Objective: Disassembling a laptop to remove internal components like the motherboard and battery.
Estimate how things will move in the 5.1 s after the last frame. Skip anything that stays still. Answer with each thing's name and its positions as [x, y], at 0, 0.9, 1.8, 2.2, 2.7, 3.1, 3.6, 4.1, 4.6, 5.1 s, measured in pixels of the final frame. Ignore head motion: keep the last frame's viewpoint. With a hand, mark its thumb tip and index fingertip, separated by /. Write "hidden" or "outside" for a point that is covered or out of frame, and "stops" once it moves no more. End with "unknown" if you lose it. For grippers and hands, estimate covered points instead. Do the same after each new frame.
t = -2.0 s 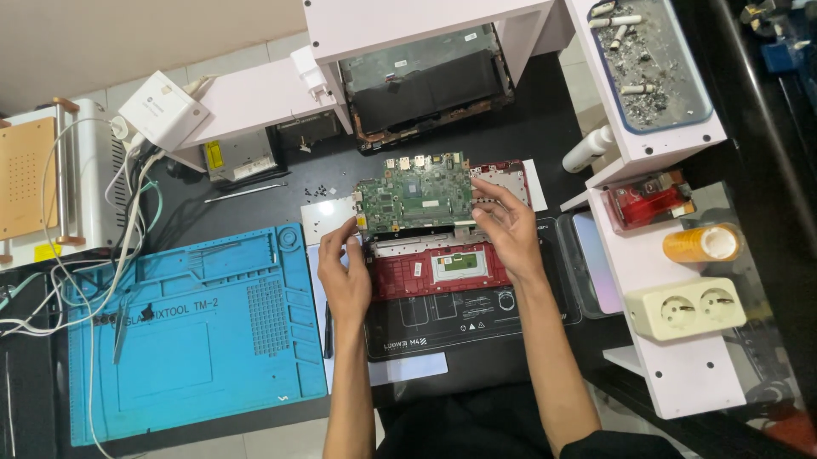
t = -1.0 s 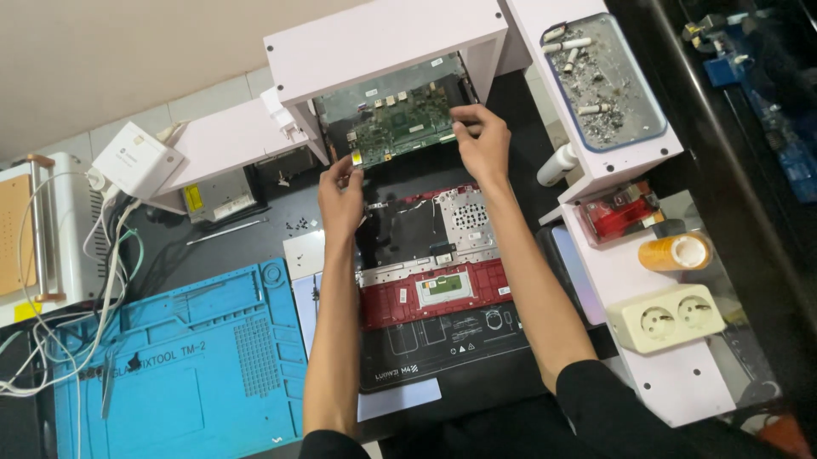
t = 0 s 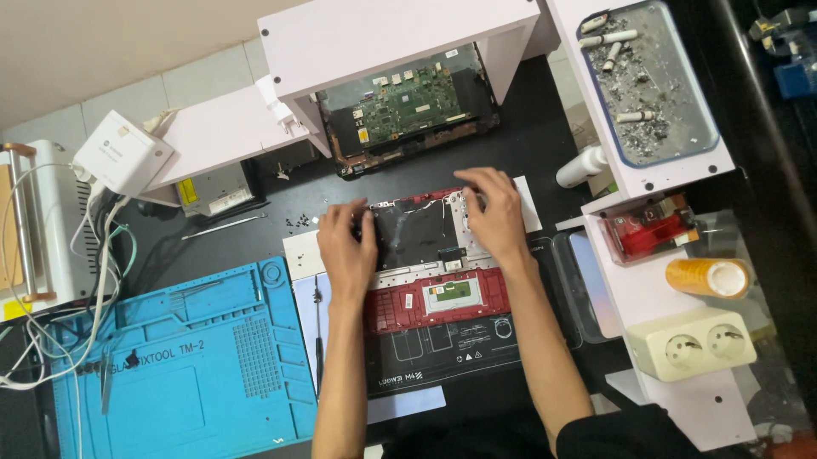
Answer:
black-handled screwdriver: [318, 339] [318, 339] [318, 339] [318, 339] [318, 339] [318, 339] [318, 339] [314, 346] [311, 351] [359, 344]
left hand: [368, 215]/[363, 202] [379, 228]/[363, 208] [360, 223]/[356, 221] [390, 222]/[377, 212] [428, 227]/[414, 219] [424, 212]/[421, 210] [412, 184]/[407, 184] [358, 266]/[349, 254] [317, 359]/[305, 360] [334, 337]/[326, 332]
right hand: [467, 190]/[459, 173] [450, 225]/[443, 201] [452, 222]/[446, 214] [461, 213]/[463, 199] [459, 220]/[441, 202] [463, 220]/[446, 205] [465, 218]/[448, 205] [463, 214]/[450, 211] [465, 219]/[458, 212] [466, 297]/[467, 279]

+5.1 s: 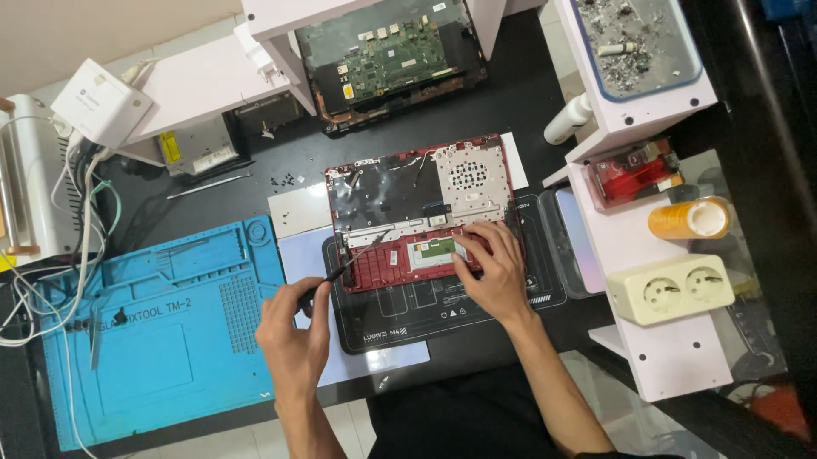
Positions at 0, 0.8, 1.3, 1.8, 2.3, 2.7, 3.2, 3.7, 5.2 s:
black-handled screwdriver: [340, 270] [410, 238] [432, 233] [452, 230] hidden hidden hidden hidden hidden
left hand: [323, 287]/[315, 282] [412, 240]/[404, 233] [433, 239]/[425, 230] [458, 238]/[443, 231] [478, 218]/[456, 218] [448, 217]/[452, 210] [456, 229]/[469, 215] [453, 222]/[463, 209] [463, 231]/[459, 223]

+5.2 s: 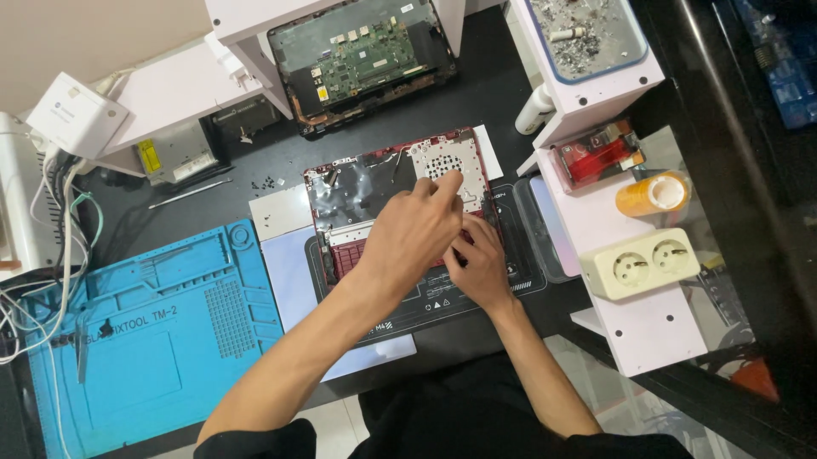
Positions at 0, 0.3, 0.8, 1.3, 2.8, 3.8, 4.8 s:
left hand: [436, 220]/[432, 213] [440, 210]/[436, 202] [423, 215]/[426, 202] [424, 216]/[427, 206] [358, 252]/[351, 254] [349, 244]/[339, 246] [392, 224]/[397, 213]

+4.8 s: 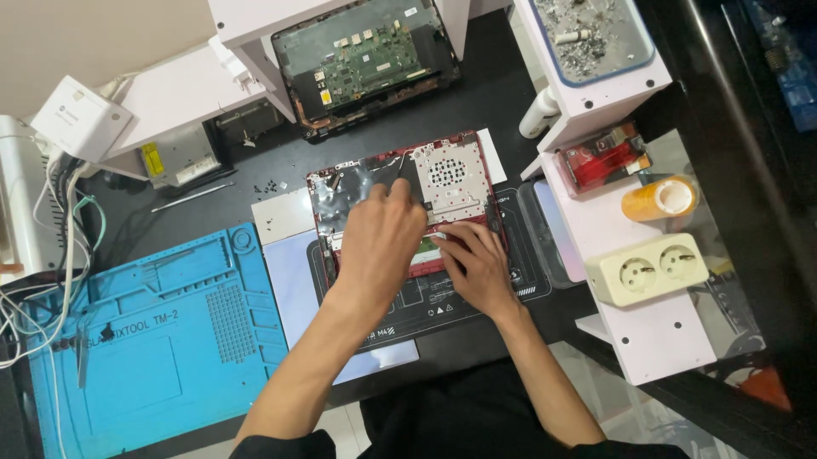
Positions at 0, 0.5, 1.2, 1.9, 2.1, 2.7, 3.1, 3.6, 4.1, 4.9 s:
black-handled screwdriver: hidden hidden hidden hidden hidden hidden hidden [394, 233] [360, 242] [375, 269]
left hand: [395, 229]/[399, 218] [405, 228]/[406, 220] [410, 227]/[407, 222] [401, 223]/[400, 216] [397, 230]/[402, 212] [381, 242]/[392, 218] [377, 245]/[388, 221] [363, 247]/[372, 224] [349, 242]/[336, 245] [358, 274]/[358, 275]

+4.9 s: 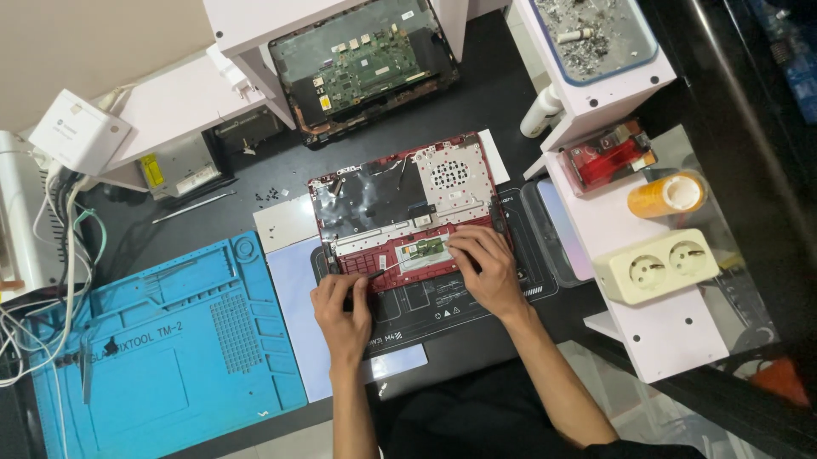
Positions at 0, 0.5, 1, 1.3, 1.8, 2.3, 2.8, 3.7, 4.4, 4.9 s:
black-handled screwdriver: [379, 273] [383, 273] [327, 276] [327, 265] [339, 258] [345, 253] [350, 250] hidden hidden hidden
left hand: [363, 278]/[362, 279] [369, 277]/[368, 278] [317, 283]/[316, 282] [312, 269]/[307, 268] [327, 262]/[320, 260] [334, 257]/[327, 256] [341, 254]/[333, 255] [372, 243]/[373, 236] [360, 245]/[368, 229] [359, 244]/[363, 234]
right hand: [453, 251]/[452, 243] [441, 260]/[435, 246] [434, 270]/[432, 245] [427, 281]/[425, 253] stops

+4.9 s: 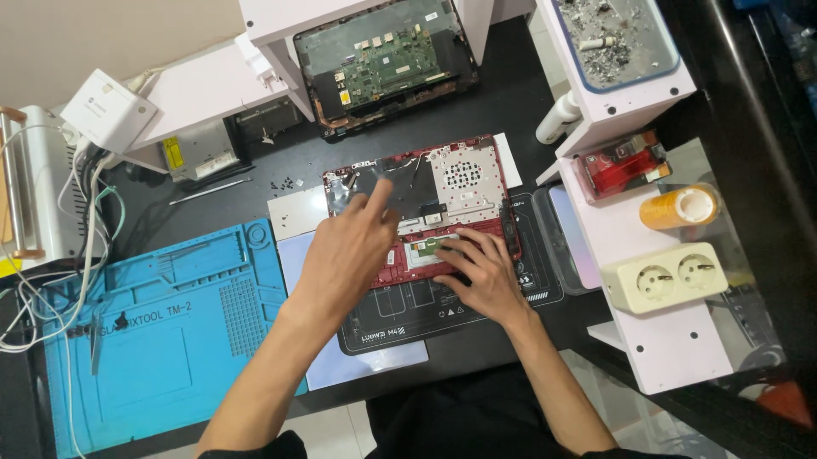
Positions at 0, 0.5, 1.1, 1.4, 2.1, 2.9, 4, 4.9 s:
black-handled screwdriver: hidden hidden [383, 235] [384, 234] [364, 238] [356, 246] [363, 243] [398, 240]
left hand: [374, 238]/[378, 227] [368, 234]/[366, 227] [350, 249]/[368, 215] [354, 254]/[372, 220] [355, 241]/[341, 235] [344, 248]/[332, 249] [353, 247]/[341, 248] [366, 243]/[372, 226]

